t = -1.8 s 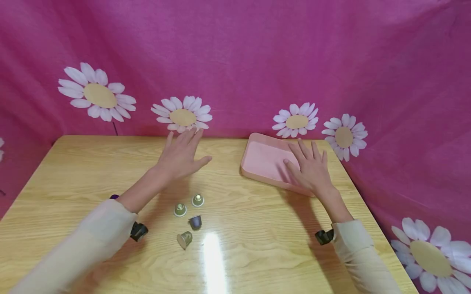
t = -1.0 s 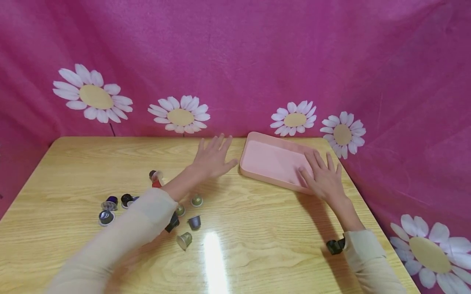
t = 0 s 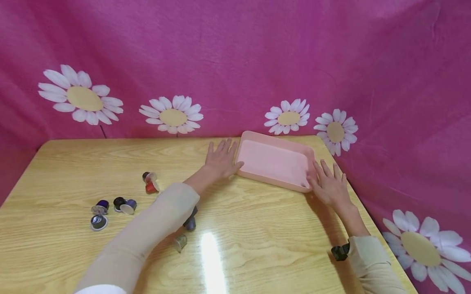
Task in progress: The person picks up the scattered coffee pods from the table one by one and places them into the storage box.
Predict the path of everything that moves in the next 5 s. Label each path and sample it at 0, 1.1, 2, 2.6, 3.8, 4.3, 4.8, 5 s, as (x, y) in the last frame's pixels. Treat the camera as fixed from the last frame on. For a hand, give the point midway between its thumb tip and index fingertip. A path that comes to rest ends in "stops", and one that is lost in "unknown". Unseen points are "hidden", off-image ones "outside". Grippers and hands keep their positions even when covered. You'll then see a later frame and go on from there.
pink rectangular tray: (274, 162) (274, 162) (271, 162) (262, 159) (242, 159) (235, 160) (229, 162) (229, 162)
left hand: (242, 151) (241, 156) (237, 155) (227, 154) (206, 159) (199, 160) (194, 164) (192, 164)
right hand: (310, 168) (313, 174) (311, 173) (303, 169) (285, 165) (278, 164) (274, 165) (272, 164)

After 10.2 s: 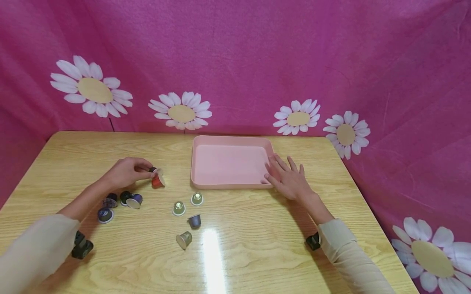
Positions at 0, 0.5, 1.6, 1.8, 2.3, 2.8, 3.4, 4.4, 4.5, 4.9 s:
dark brown coffee pod: (155, 171) (155, 169) (183, 143) (192, 143) (216, 147) (230, 148) (243, 149) (247, 150) stops
left hand: (162, 171) (162, 169) (188, 144) (197, 144) (221, 147) (236, 149) (248, 150) stops

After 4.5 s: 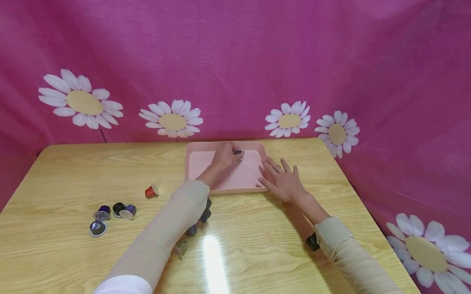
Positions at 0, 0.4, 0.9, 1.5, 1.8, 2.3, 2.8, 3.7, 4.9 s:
left hand: (244, 154) (244, 155) (243, 154) (244, 153) (241, 150) (233, 148) (215, 150) (160, 165) (111, 206)

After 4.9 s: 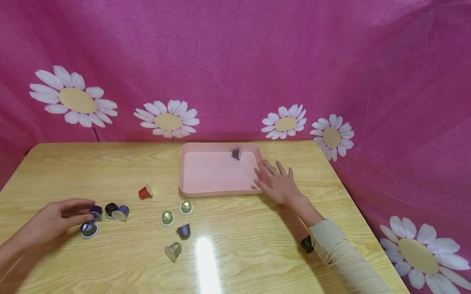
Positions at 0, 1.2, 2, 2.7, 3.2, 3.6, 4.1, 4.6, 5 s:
purple coffee pod: (96, 213) (96, 213) (89, 204) (116, 177) (153, 163) (179, 162) (202, 158) (215, 153) (226, 154)
left hand: (104, 207) (105, 207) (98, 199) (123, 174) (159, 160) (184, 160) (206, 155) (219, 152) (230, 153)

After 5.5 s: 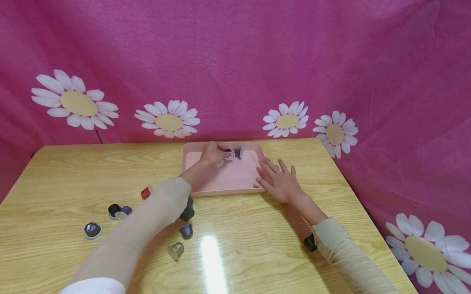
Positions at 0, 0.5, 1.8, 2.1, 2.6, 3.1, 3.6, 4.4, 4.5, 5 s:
left hand: (234, 152) (234, 154) (232, 154) (225, 145) (212, 145) (199, 151) (168, 159) (110, 192) (108, 199) (108, 219)

